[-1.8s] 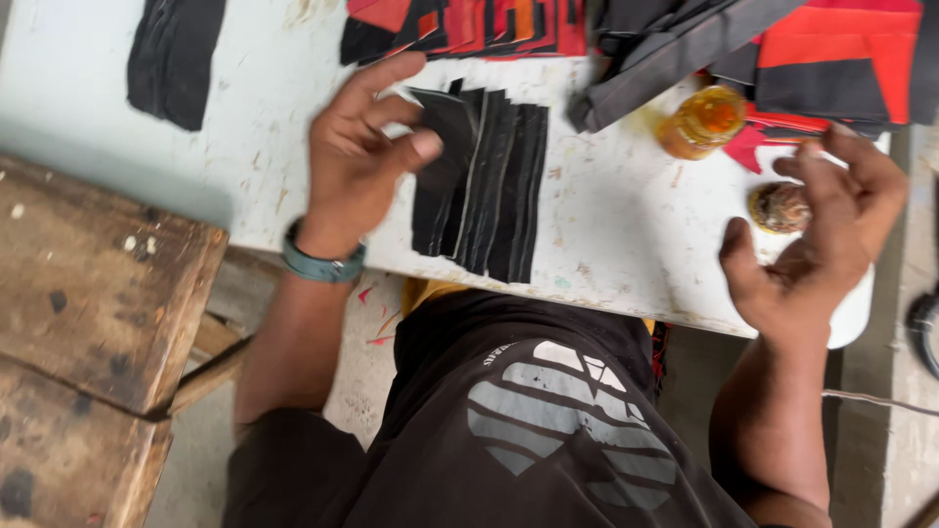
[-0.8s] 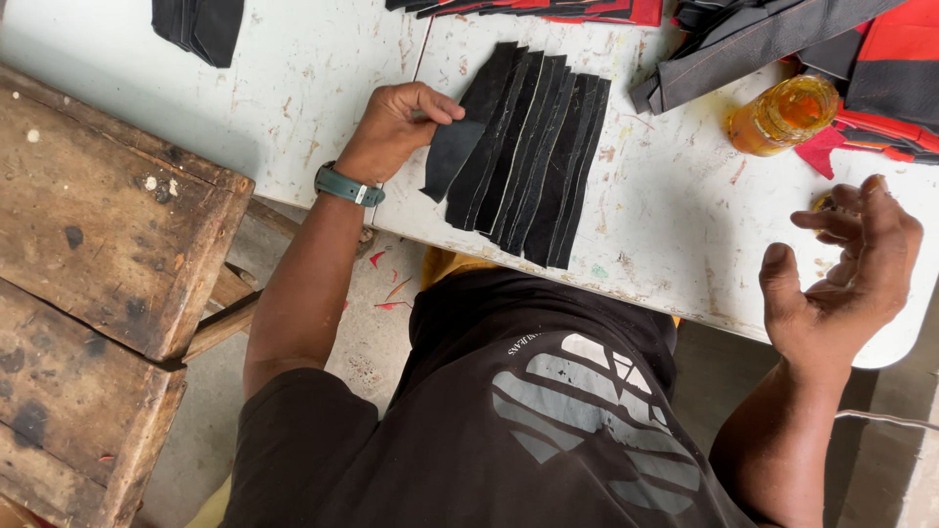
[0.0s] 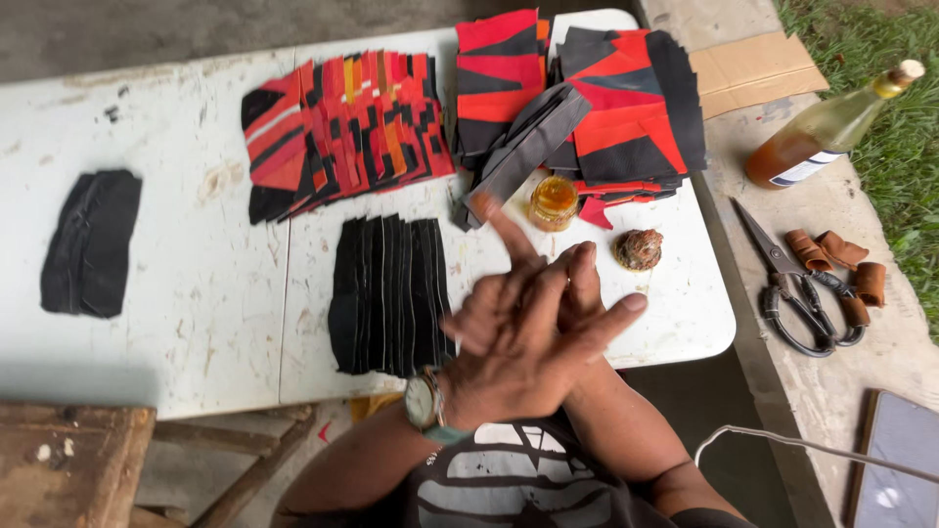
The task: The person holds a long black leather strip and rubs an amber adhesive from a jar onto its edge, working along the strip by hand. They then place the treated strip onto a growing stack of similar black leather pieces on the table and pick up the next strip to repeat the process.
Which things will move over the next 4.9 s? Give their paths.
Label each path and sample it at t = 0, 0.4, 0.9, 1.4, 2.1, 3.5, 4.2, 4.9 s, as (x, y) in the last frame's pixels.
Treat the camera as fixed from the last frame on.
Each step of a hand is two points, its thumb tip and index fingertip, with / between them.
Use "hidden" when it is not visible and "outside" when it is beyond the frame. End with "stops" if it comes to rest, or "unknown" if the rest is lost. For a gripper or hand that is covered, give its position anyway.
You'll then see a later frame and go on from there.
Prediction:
black leather strip: hidden hidden hidden (546, 120) (467, 192) (484, 306) (468, 288) (459, 298)
left hand: (603, 329)/(635, 282) (615, 347)/(617, 273) outside (549, 168)/(540, 131) (471, 195)/(464, 155) (485, 270)/(499, 214) (467, 271)/(473, 235) (456, 280)/(468, 223)
right hand: (593, 264)/(502, 195) (585, 300)/(481, 233) (626, 281)/(619, 199) (547, 230)/(547, 201) (576, 251)/(557, 208) (539, 309)/(517, 255) (573, 253)/(564, 199) (608, 266)/(588, 226)

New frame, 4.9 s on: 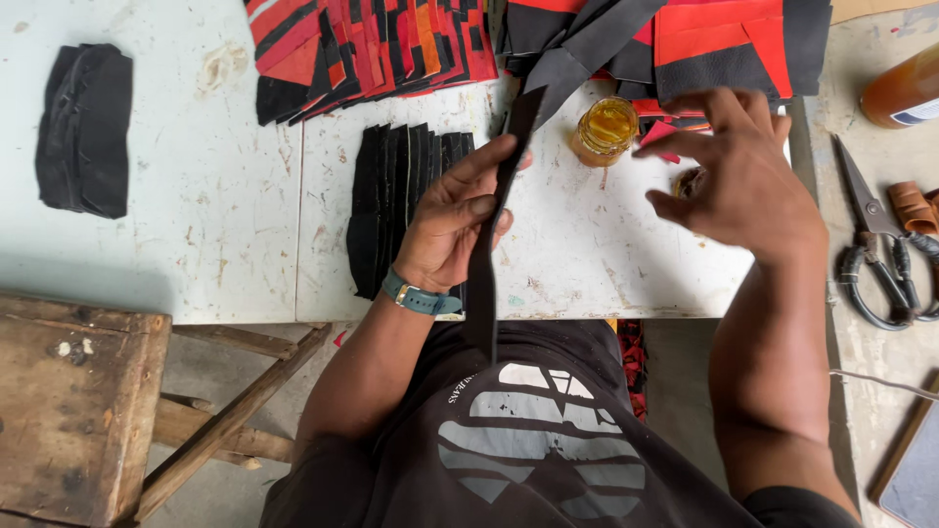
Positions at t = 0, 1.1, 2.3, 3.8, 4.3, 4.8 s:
black leather strip: (489, 227) (530, 216) (520, 181) (542, 182) (525, 180) (522, 157)
left hand: (488, 207)/(507, 142) (527, 207)/(553, 142) (511, 202)/(525, 155) (524, 214)/(543, 148) (516, 206)/(516, 166) (529, 217)/(513, 111)
right hand: (657, 204)/(644, 155) (588, 244)/(577, 183) (574, 253)/(561, 201) (581, 287)/(560, 239) (578, 285)/(574, 203) (563, 283)/(549, 203)

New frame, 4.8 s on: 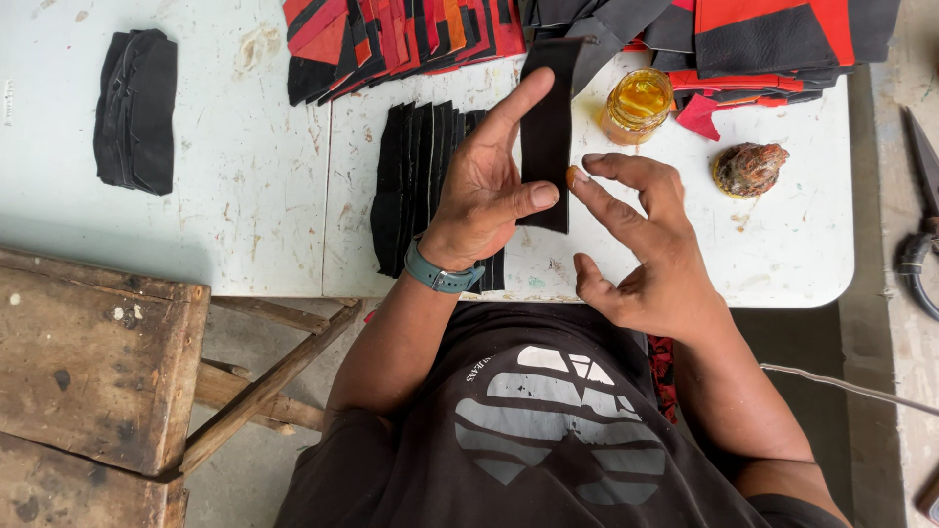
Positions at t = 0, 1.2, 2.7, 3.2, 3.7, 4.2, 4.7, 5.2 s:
black leather strip: (547, 135) (540, 133) (283, 87) (373, 152) (394, 190) (377, 183) stops
black leather strip: hidden hidden hidden hidden hidden (576, 102) (494, 202) (513, 220)
left hand: (553, 197)/(540, 87) (556, 196)/(541, 101) (317, 121)/(286, 117) (363, 150)/(371, 126) (385, 191)/(399, 177) (597, 75)/outside (493, 180)/(493, 160) (521, 172)/(534, 110)
right hand: (586, 266)/(573, 183) (589, 261)/(586, 182) (723, 9)/outside (720, 10)/outside (737, 32)/outside (699, 89)/outside (641, 182)/(672, 139) (669, 220)/(673, 128)

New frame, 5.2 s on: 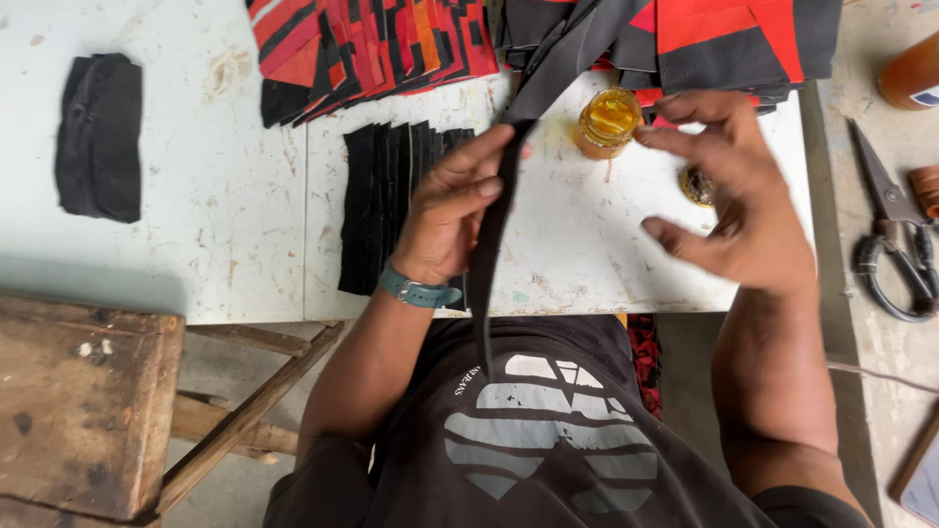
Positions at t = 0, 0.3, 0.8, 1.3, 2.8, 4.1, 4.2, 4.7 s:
black leather strip: (493, 235) (510, 242) (512, 246) (511, 235) (532, 186) (497, 159) (501, 163) (521, 149)
left hand: (499, 188)/(509, 128) (523, 195)/(538, 133) (524, 197)/(535, 136) (521, 175)/(535, 131) (519, 208)/(535, 135) (495, 197)/(485, 175) (492, 202)/(488, 162) (501, 215)/(510, 139)
right hand: (644, 230)/(642, 143) (596, 251)/(591, 155) (581, 233)/(570, 163) (560, 253)/(545, 188) (580, 253)/(575, 167) (630, 159)/(629, 124) (627, 160)/(626, 127) (576, 272)/(558, 161)

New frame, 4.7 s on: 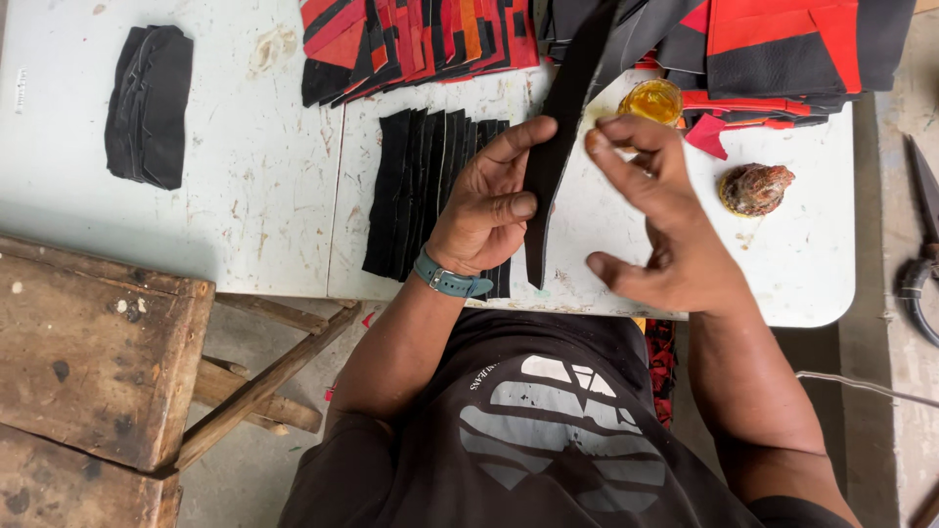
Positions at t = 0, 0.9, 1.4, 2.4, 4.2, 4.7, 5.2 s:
black leather strip: (555, 144) (547, 130) (552, 136) (394, 80) (380, 192) stops
left hand: (529, 208)/(545, 133) (537, 189)/(551, 88) (533, 200)/(550, 104) (409, 153)/(386, 127) unknown
right hand: (600, 272)/(593, 158) (574, 286)/(536, 257) (574, 254)/(548, 207) (698, 35)/outside outside outside (682, 132)/(709, 33)

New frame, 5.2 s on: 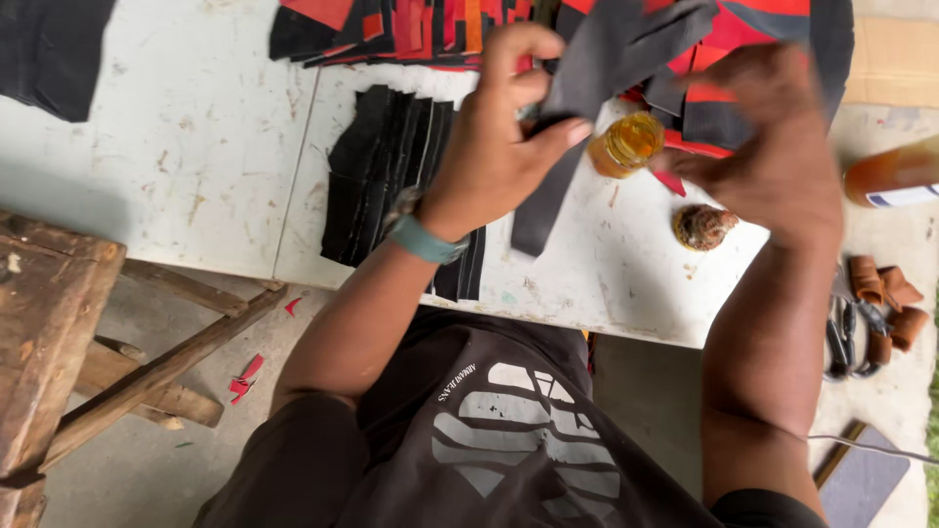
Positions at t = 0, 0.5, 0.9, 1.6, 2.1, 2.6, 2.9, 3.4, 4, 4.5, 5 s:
black leather strip: (565, 125) (506, 251) (513, 235) (506, 243) (503, 232) (515, 215) (512, 203) (499, 195) (539, 193) (543, 167) (538, 165)
left hand: (580, 128)/(556, 53) (511, 225)/(523, 197) (533, 196)/(552, 148) (535, 206)/(555, 152) (533, 191)/(549, 137) (534, 173)/(545, 122) (531, 161)/(537, 127) (478, 210)/(491, 160) (529, 198)/(548, 136) (529, 196)/(541, 129) (517, 197)/(528, 137)
right hand: (651, 166)/(689, 82) (634, 201)/(628, 147) (642, 254)/(661, 178) (592, 245)/(597, 177) (573, 268)/(569, 206) (563, 256)/(554, 206) (607, 220)/(629, 169) (625, 194)/(622, 146) (579, 255)/(583, 190) (570, 260)/(592, 182) (554, 266)/(567, 199)

